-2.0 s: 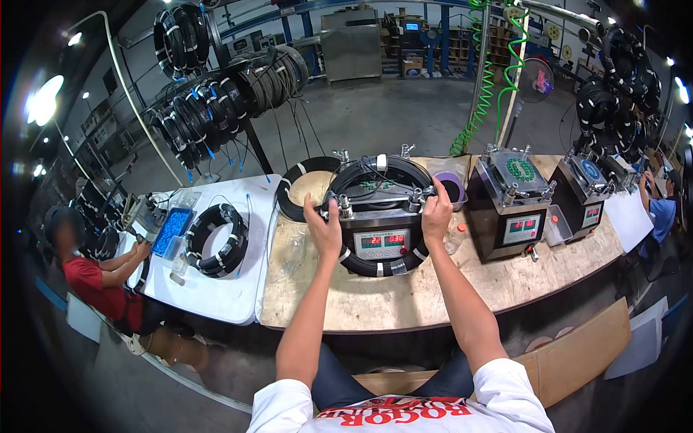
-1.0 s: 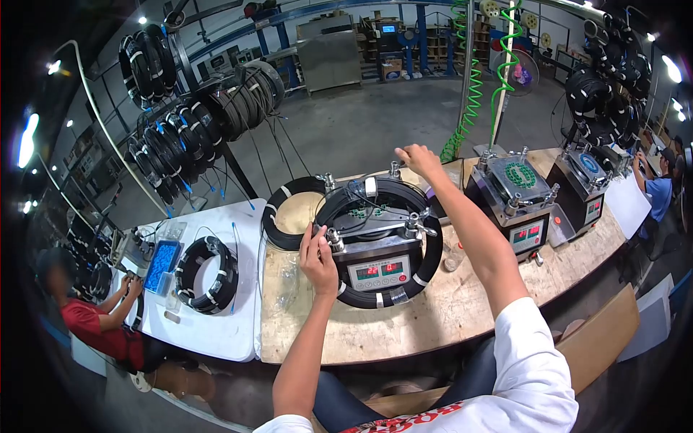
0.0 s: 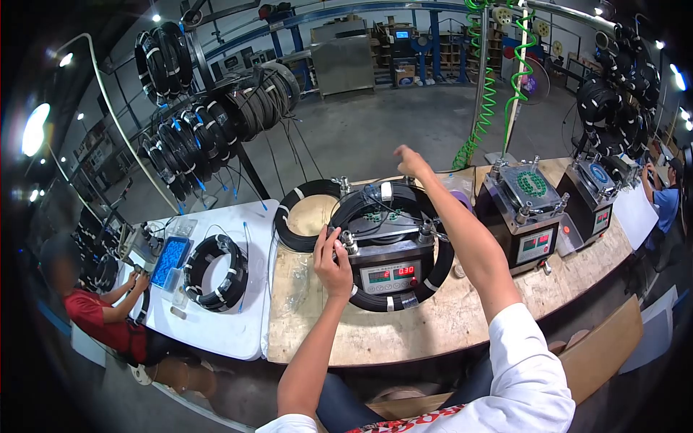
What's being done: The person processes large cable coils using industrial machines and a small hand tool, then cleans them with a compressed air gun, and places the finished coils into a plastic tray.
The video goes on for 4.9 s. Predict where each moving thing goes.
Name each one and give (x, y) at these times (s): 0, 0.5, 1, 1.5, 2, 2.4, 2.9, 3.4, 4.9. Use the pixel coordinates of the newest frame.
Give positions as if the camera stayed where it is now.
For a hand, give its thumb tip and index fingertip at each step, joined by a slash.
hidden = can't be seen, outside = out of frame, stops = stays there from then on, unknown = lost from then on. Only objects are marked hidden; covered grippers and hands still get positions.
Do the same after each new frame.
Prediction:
left hand: (336, 243)/(337, 231) (335, 243)/(332, 227) (305, 204)/(304, 196) (335, 172)/(340, 175) (329, 179)/(337, 178) (330, 178)/(340, 177) (338, 170)/(357, 178) (338, 254)/(330, 235) (373, 244)/(331, 213)
right hand: (396, 167)/(398, 154) (414, 193)/(414, 176) (442, 228)/(443, 210) (442, 228)/(442, 211) (441, 227)/(445, 209) (441, 228)/(446, 218) (441, 228)/(447, 220) (441, 228)/(446, 221) (440, 229)/(442, 232)

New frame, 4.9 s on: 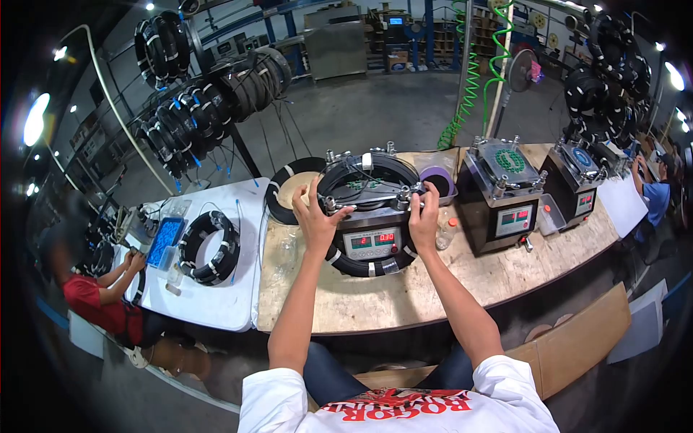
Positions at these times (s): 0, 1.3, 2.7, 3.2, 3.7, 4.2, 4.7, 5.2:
left hand: (353, 208)/(316, 179) (354, 209)/(320, 179) (341, 206)/(319, 185) (338, 204)/(319, 185) (348, 150)/(344, 147) (352, 157)/(354, 157) (336, 140)/(329, 133) (331, 130)/(330, 133)
right hand: (416, 196)/(419, 199) (377, 209)/(378, 184) (372, 157)/(368, 157) (371, 149)/(370, 141) (385, 163)/(387, 158) (385, 164)/(388, 159) (390, 157)/(392, 155) (395, 139)/(399, 138)

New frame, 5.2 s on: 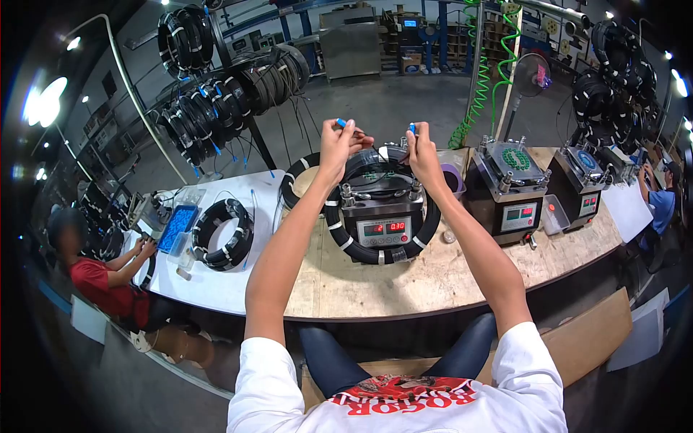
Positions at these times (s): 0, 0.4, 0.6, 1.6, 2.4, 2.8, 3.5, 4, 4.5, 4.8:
black cable coil with blue connectors: (382, 207) (382, 207) (382, 207) (383, 209) (384, 219) (390, 301) (390, 309) stops
square metal fixture plate with green holders: (379, 178) (379, 178) (379, 178) (379, 178) (379, 178) (379, 178) (379, 178) (379, 168) (372, 152) (360, 143)
left hand: (351, 121)/(350, 125) (367, 188)/(361, 162) (370, 192)/(361, 167) (342, 216)/(337, 201) (335, 233)/(326, 213) (341, 301)/(334, 290) (350, 290)/(331, 295) (359, 174)/(356, 172) (362, 173)/(357, 150) (348, 158)/(340, 157)
right hand: (409, 132)/(413, 131) (398, 174)/(397, 145) (402, 182)/(397, 140) (434, 215)/(431, 209) (438, 221)/(447, 198) (438, 293)/(441, 269) (434, 284)/(443, 283) (401, 162)/(405, 153) (389, 141)/(397, 128) (390, 139)/(390, 124)

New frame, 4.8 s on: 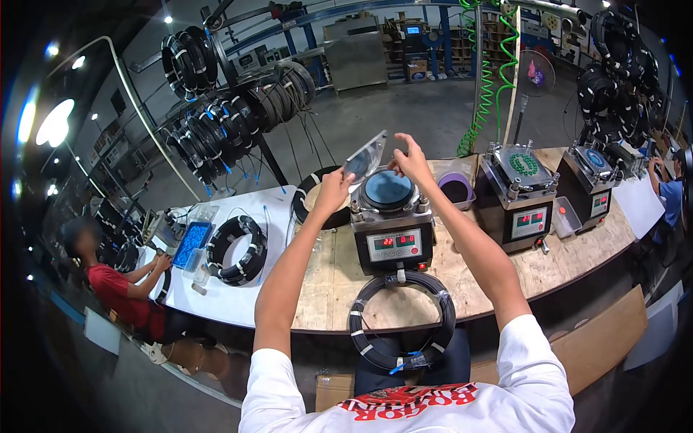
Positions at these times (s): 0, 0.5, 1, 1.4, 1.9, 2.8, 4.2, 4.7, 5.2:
square metal fixture plate with green holders: (365, 160) (349, 156) (360, 148) (359, 144) (354, 149) (348, 156) stops
air gun on green coiled hose: hidden hidden hidden (496, 142) (470, 155) (464, 227) (410, 165) (410, 159) (439, 149)
left hand: (355, 175)/(348, 173) (334, 165)/(317, 160) (347, 183)/(345, 168) (345, 185)/(345, 168) (346, 183)/(345, 169) (345, 183)/(335, 171) (342, 184)/(335, 175) (342, 183)/(339, 177) (394, 200)/(386, 184)
right hand: (396, 153)/(395, 138) (401, 169)/(401, 161) (459, 150)/(457, 143) (492, 134)/(497, 126) (475, 120)/(482, 118) (450, 214)/(453, 193) (406, 159)/(409, 153) (406, 151)/(410, 145) (430, 146)/(433, 137)

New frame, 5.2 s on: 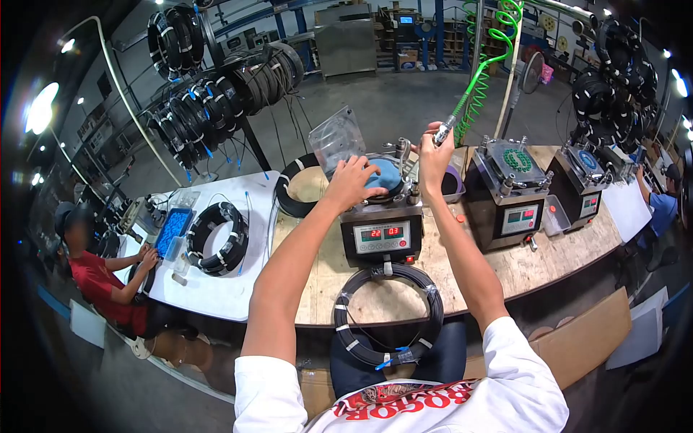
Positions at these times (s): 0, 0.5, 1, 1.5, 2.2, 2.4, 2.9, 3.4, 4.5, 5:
air gun on green coiled hose: (435, 140) (420, 132) (428, 129) (464, 152) (476, 133) (490, 139) hidden hidden hidden hidden
blue polishing film disc: (380, 175) (363, 149) (368, 151) (380, 175) stops
small clear bottle with orange cap: (458, 224) (458, 224) (458, 224) (458, 224) (458, 224) (458, 224) (458, 224) (458, 224) (362, 164) (389, 148)
left hand: (384, 190)/(376, 173) (351, 153)/(351, 152) (362, 159)/(358, 154) (384, 190)/(376, 164) (351, 165)/(356, 159) (350, 165)/(355, 160) (343, 166)/(347, 160) (335, 170)/(332, 160) (335, 172)/(327, 157) (334, 173)/(326, 158)
right hand: (426, 135)/(430, 126) (413, 131)/(420, 127) (420, 130)/(427, 124) (461, 135)/(465, 136) (476, 116)/(481, 115) (487, 124)/(493, 124) (501, 134)/(503, 126) (467, 232)/(469, 217) (368, 166)/(357, 163) (388, 161)/(378, 156)

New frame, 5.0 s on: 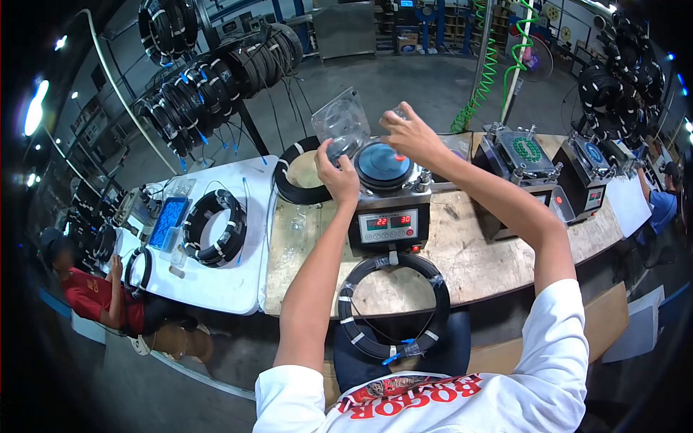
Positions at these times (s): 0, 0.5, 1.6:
small clear bottle with orange cap: (400, 132) (402, 141) (463, 224)
right hand: (397, 146)/(386, 140) (412, 148)/(410, 131) (463, 184)/(466, 174)

